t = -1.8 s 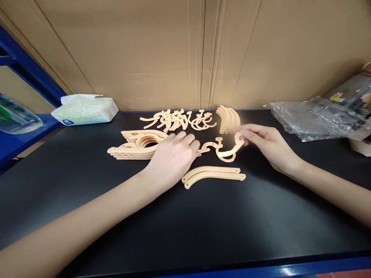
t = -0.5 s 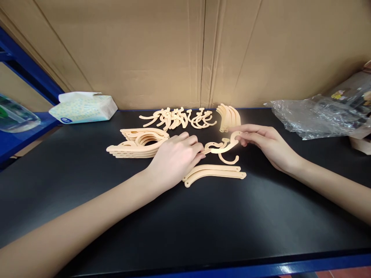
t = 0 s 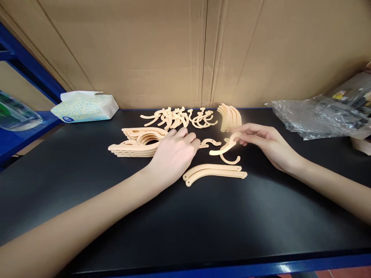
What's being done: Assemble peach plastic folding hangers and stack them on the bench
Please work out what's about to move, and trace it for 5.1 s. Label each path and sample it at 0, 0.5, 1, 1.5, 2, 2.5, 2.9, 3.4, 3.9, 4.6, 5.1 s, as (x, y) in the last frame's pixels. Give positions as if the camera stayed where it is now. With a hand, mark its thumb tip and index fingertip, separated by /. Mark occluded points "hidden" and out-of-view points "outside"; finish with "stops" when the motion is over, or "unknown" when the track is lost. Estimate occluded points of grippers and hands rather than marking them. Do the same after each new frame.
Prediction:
peach plastic hanger hook: (223, 157) (223, 157) (223, 157) (223, 157) (223, 157) (223, 157) (222, 154) (227, 152) (245, 129) (227, 138) (228, 141)
long curved peach hanger arm: (216, 173) (216, 173) (216, 173) (216, 173) (216, 173) (216, 173) (216, 173) (216, 173) (217, 173) (216, 173) (223, 178)
long curved peach hanger arm: (212, 166) (212, 166) (212, 166) (212, 166) (212, 166) (212, 166) (212, 166) (212, 166) (212, 166) (212, 166) (220, 172)
small peach hanger end clip: (228, 146) (222, 146) (212, 142) (201, 147) (202, 147) (202, 146) (202, 147) (203, 147) (202, 151) stops
left hand: (193, 146)/(192, 148) (210, 152)/(207, 149) (202, 143)/(194, 146) (185, 146)/(184, 151) (189, 146)/(186, 149) (190, 147)/(184, 149) (190, 148)/(184, 149) (196, 144)/(192, 146) (210, 171)/(201, 165) (205, 180)/(193, 174) (209, 181)/(203, 178)
right hand: (238, 135)/(232, 134) (234, 138)/(227, 134) (239, 134)/(228, 136) (241, 130)/(231, 141) (238, 134)/(229, 142) (236, 140)/(228, 138) (239, 143)/(227, 141) (242, 142)/(235, 142) (235, 142)/(238, 147) (222, 147)/(228, 156) (222, 148)/(232, 158)

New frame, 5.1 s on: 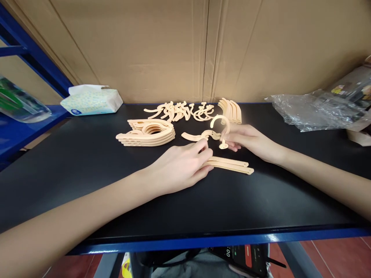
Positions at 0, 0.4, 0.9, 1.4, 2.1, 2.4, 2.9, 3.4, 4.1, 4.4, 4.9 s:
long curved peach hanger arm: (221, 165) (220, 162) (222, 165) (226, 165) (206, 125) (200, 137) (183, 145) (191, 148) (195, 151) stops
left hand: (209, 167)/(203, 164) (210, 164)/(206, 162) (211, 167)/(205, 161) (215, 164)/(204, 162) (201, 118)/(201, 127) (196, 110)/(197, 129) (209, 149)/(196, 159) (207, 152)/(206, 154) (210, 152)/(210, 151) (208, 150)/(210, 149) (209, 150)/(209, 147)
right hand: (220, 136)/(230, 145) (222, 141)/(225, 147) (220, 141)/(223, 145) (220, 142)/(218, 133) (222, 142)/(216, 134) (221, 143)/(215, 133) (221, 143)/(214, 133) (222, 137)/(222, 130) (223, 136)/(218, 127) (222, 136)/(220, 128) (222, 136)/(220, 129)

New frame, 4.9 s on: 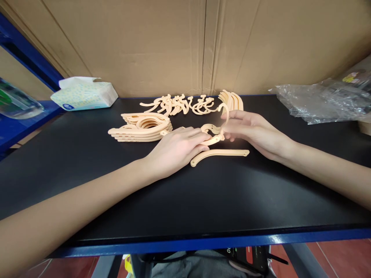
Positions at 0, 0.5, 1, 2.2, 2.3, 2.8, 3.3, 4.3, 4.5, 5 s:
peach plastic hanger hook: (227, 119) (228, 119) (227, 119) (227, 121) (227, 121) (227, 121) (226, 121) (204, 119) (205, 121) (206, 124)
long curved peach hanger arm: (194, 144) (194, 144) (194, 144) (193, 145) (193, 145) (193, 145) (192, 145) (186, 151) (182, 156) (180, 161)
long curved peach hanger arm: (219, 152) (219, 152) (219, 152) (219, 152) (219, 152) (219, 152) (219, 152) (217, 151) (220, 148) (230, 149)
left hand: (208, 145)/(209, 141) (207, 144)/(207, 142) (207, 145)/(207, 144) (206, 146)/(206, 143) (206, 145)/(206, 142) (206, 145)/(205, 142) (205, 145)/(205, 141) (206, 134)/(205, 139) (204, 140)/(204, 144) (206, 140)/(206, 146)
right hand: (222, 129)/(220, 121) (221, 130)/(221, 120) (219, 130)/(225, 112) (217, 135)/(223, 116) (217, 134)/(223, 116) (217, 132)/(224, 117) (216, 133)/(224, 117) (217, 152)/(214, 154) (223, 149)/(216, 154) (218, 153)/(237, 156)

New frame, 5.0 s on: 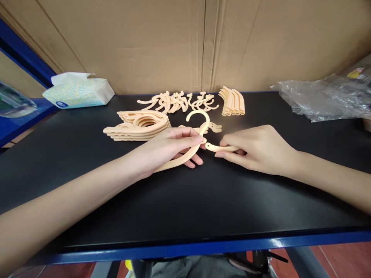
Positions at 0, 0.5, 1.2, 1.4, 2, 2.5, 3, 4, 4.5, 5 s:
peach plastic hanger hook: (206, 122) (209, 127) (210, 130) (210, 128) (212, 132) (212, 133) (221, 135) (219, 138) (212, 134) (209, 144)
long curved peach hanger arm: (179, 161) (179, 164) (179, 164) (179, 165) (180, 164) (180, 164) (176, 161) (175, 161) (189, 164) (214, 172)
long curved peach hanger arm: (232, 148) (231, 148) (230, 152) (230, 154) (232, 157) (232, 156) (233, 155) (223, 136) (219, 135) (214, 134)
left hand: (207, 139)/(207, 146) (209, 144)/(210, 149) (209, 146)/(213, 152) (210, 148)/(212, 153) (210, 153)/(214, 161) (209, 154)/(214, 165) (215, 160)/(196, 168) (214, 160)/(194, 166) (216, 171)/(201, 170) (216, 176)/(215, 171)
right hand: (219, 153)/(238, 156) (218, 153)/(229, 152) (216, 158)/(226, 155) (216, 159)/(230, 159) (217, 159)/(235, 162) (217, 159)/(234, 162) (217, 159)/(237, 161) (224, 142)/(219, 137) (222, 148)/(214, 142) (229, 142)/(218, 145)

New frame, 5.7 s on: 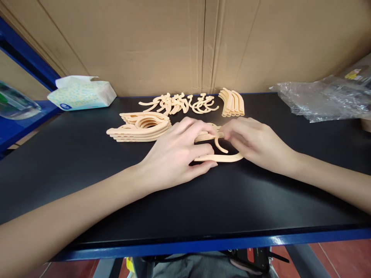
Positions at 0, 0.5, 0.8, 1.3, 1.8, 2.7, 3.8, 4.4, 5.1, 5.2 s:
peach plastic hanger hook: (218, 144) (217, 145) (215, 145) (217, 146) (211, 142) (218, 145) (234, 132) (236, 131) stops
long curved peach hanger arm: (218, 158) (219, 157) (218, 160) (247, 183) (254, 177) (224, 175) (235, 151) stops
long curved peach hanger arm: (213, 135) (215, 136) (216, 136) (215, 137) (213, 135) (223, 135) (241, 124) (245, 124) stops
small peach hanger end clip: hidden hidden hidden hidden hidden hidden (201, 131) (202, 136) (199, 149) (200, 149)
left hand: (214, 160)/(206, 158) (211, 160)/(208, 162) (213, 167)/(217, 157) (214, 165)/(219, 145) (209, 157)/(209, 147) (212, 155)/(215, 152) (196, 137)/(203, 124) (200, 143)/(205, 137) (207, 152)/(201, 152) (206, 153)/(206, 146)
right hand: (235, 135)/(228, 142) (235, 135)/(229, 142) (230, 136)/(226, 137) (227, 138)/(223, 138) (258, 141)/(249, 153) (221, 181)/(219, 179) (223, 154)/(224, 152) (224, 152)/(223, 148) (224, 153)/(232, 155) (224, 152)/(232, 157)

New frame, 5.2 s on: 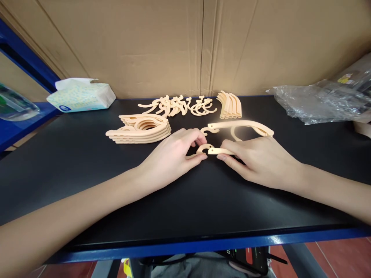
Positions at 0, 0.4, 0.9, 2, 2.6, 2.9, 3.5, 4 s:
peach plastic hanger hook: (233, 132) (232, 132) (230, 133) (229, 135) (228, 137) (228, 139) (226, 141) (226, 142)
long curved peach hanger arm: (235, 153) (234, 153) (234, 154) (233, 158) (233, 159) (233, 161) stops
long curved peach hanger arm: (241, 124) (240, 123) (238, 123) (235, 124) (235, 127) (235, 130) stops
small peach hanger end clip: (198, 151) (201, 145) (202, 150) (202, 157) (203, 159) (204, 161) (204, 163) (204, 164)
left hand: (204, 154)/(204, 148) (195, 150)/(201, 151) (207, 148)/(200, 156) (212, 165)/(197, 160) (212, 165)/(193, 159) (212, 165)/(192, 160) (210, 165)/(192, 160) (210, 166)/(193, 163)
right hand: (221, 154)/(230, 158) (220, 156)/(228, 157) (220, 157)/(229, 159) (220, 159)/(231, 164) (220, 161)/(231, 165) stops

